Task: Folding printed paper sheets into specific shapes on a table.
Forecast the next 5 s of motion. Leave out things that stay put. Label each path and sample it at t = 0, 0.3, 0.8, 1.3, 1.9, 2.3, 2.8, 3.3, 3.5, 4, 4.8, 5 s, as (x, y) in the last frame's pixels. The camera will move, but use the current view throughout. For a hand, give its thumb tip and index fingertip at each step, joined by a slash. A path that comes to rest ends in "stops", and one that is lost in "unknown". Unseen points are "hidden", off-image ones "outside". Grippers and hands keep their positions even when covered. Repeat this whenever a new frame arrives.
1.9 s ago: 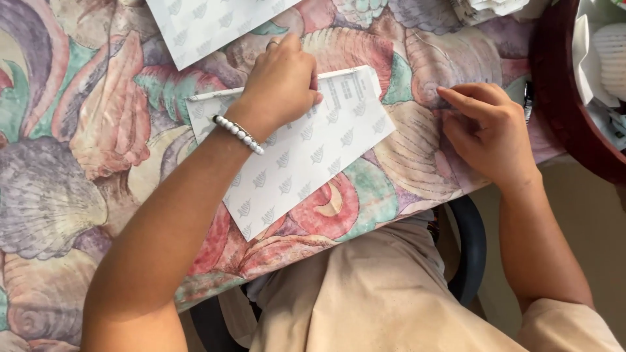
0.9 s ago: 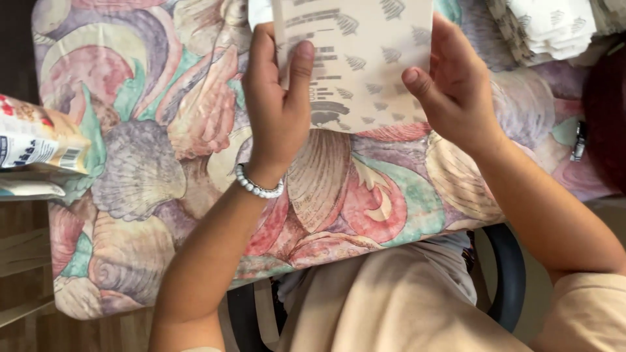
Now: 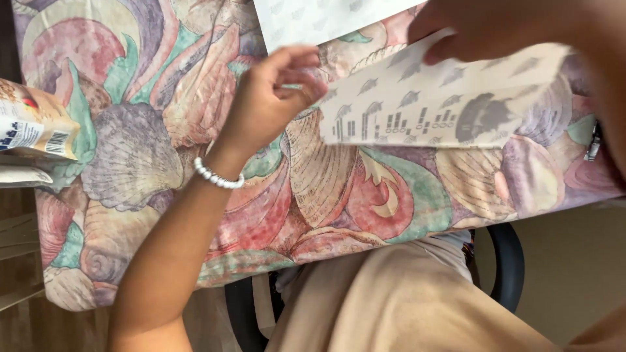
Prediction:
white printed paper sheet: (440, 98) (415, 113) (422, 103) (438, 116) (433, 116) (430, 115) (430, 118) (437, 119) (434, 118) (427, 119) stops
left hand: (322, 91)/(316, 59) (327, 105)/(325, 96) (320, 107)/(323, 111) (340, 155)/(346, 150) (339, 156)/(347, 150) (341, 154)/(347, 153) (340, 156)/(350, 147) (345, 150)/(352, 147) (342, 152)/(353, 151) (350, 150)/(358, 149) (354, 155)/(359, 153) (350, 156)/(358, 150)
right hand: (418, 59)/(407, 48) (407, 65)/(412, 73) (374, 182)/(361, 161) (377, 192)/(367, 169) (378, 158)/(372, 153) (373, 157)/(370, 152) (376, 156)/(368, 150) (381, 152)/(374, 152) (393, 153)/(387, 150) (424, 154)/(422, 148) (414, 152)/(406, 149) (417, 153)/(410, 148)

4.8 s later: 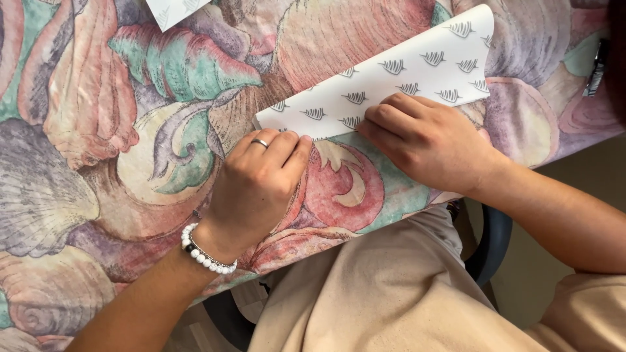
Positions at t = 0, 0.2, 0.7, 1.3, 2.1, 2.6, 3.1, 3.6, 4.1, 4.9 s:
white printed paper sheet: (386, 83) (387, 81) (390, 81) (392, 81) (409, 48) (386, 82) (389, 77) (388, 76) (365, 90) (391, 78)
left hand: (298, 144)/(305, 140) (295, 145)/(303, 136) (296, 141)/(304, 126) (293, 140)/(300, 136) (289, 145)/(297, 140) (278, 153)/(332, 125) (298, 141)/(334, 128) (311, 140)/(336, 118) (296, 143)/(337, 124) (302, 141)/(346, 110)
right hand: (374, 126)/(365, 123) (378, 126)/(369, 120) (392, 122)/(384, 117) (399, 124)/(395, 115) (352, 95)/(314, 76) (485, 23)/(445, 11) (428, 115)/(421, 112) (406, 120)/(394, 95) (381, 74)/(371, 49) (457, 106)/(429, 111)

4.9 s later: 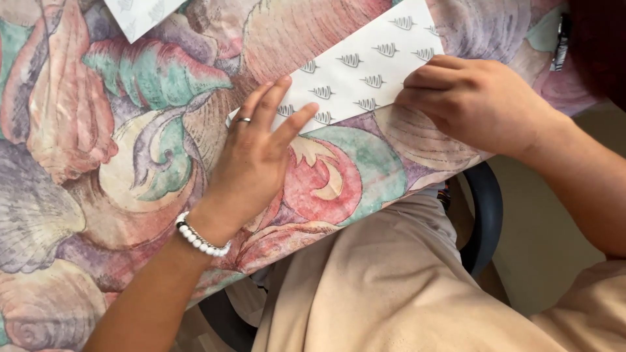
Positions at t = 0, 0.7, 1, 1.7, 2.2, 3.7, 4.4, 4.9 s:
white printed paper sheet: (352, 73) (350, 84) (340, 85) (336, 85) (363, 58) outside stops
white printed paper sheet: (140, 14) (140, 14) (140, 14) (140, 14) (140, 14) outside outside outside
left hand: (278, 142)/(315, 108) (278, 141)/(293, 96) (258, 149)/(254, 98) (290, 139)/(265, 96) (321, 85)/(302, 68) outside outside outside
right hand: (423, 95)/(397, 102) (380, 46)/(377, 20) (391, 35)/(391, 17) (365, 51)/(357, 28) (438, 33)/outside outside outside outside

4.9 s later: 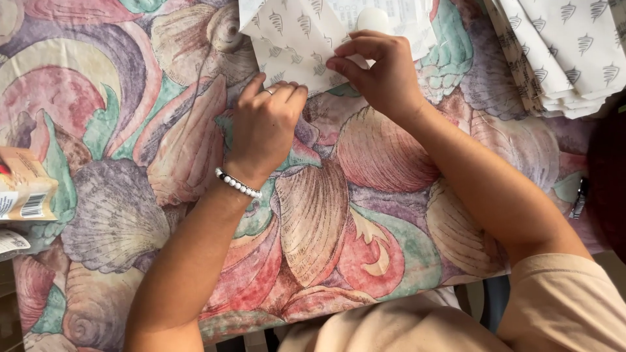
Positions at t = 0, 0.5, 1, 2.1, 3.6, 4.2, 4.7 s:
white printed paper sheet: (318, 27) (311, 40) (286, 81) (287, 147) (284, 148) (283, 150) (289, 149)
left hand: (297, 95)/(305, 87) (313, 91)/(295, 61) (160, 31)/(197, 16) (203, 143)/(180, 116) (203, 162)/(200, 159) (202, 166)/(196, 168) (201, 164)/(201, 190)
right hand: (326, 62)/(334, 61) (321, 69)/(322, 65) (311, 121)/(299, 60) (373, 118)/(388, 84) (377, 113)/(387, 95) (382, 118)/(392, 98) (379, 119)/(403, 66)

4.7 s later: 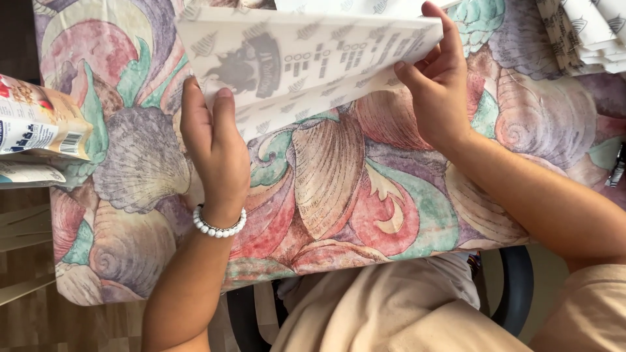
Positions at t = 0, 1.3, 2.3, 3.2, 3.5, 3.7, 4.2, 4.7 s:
white printed paper sheet: (303, 64) (295, 73) (295, 69) (279, 80) (308, 141) (374, 187) (354, 177) (355, 175)
left hand: (219, 92)/(218, 116) (236, 91)/(225, 68) (239, 94)/(228, 68) (234, 97)/(228, 73) (267, 176)/(263, 164) (251, 154)/(216, 101) (286, 125)/(290, 118) (287, 125)/(286, 125)
right hand: (398, 70)/(425, 10) (391, 69)/(416, 22) (365, 33)/(369, 8) unknown

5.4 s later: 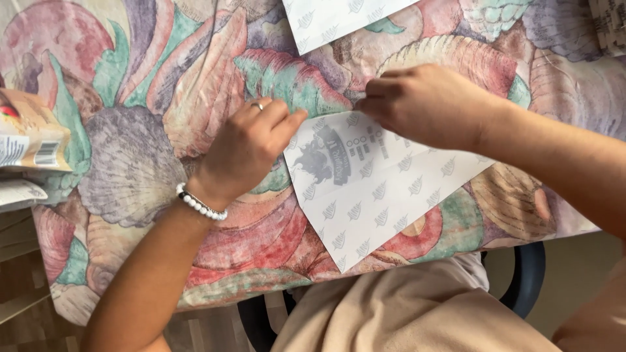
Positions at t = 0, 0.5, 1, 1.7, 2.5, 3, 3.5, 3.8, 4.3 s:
white printed paper sheet: (372, 178) (369, 177) (371, 178) (380, 177) (379, 177) (386, 176) stops
left hand: (289, 122)/(303, 111) (298, 125)/(311, 120) (286, 127)/(299, 125) (314, 154)/(330, 116) (308, 157)/(341, 114) (319, 150)/(355, 106) (344, 146)/(358, 110) (347, 146)/(373, 108) (350, 149)/(378, 108)
right hand: (378, 119)/(367, 117) (377, 120)/(346, 114) (377, 121)/(341, 116) (402, 100)/(373, 101) (437, 111)/(387, 100) (452, 101)/(414, 91) (455, 104)/(415, 99) (469, 97)/(442, 97) (450, 107)/(421, 94)

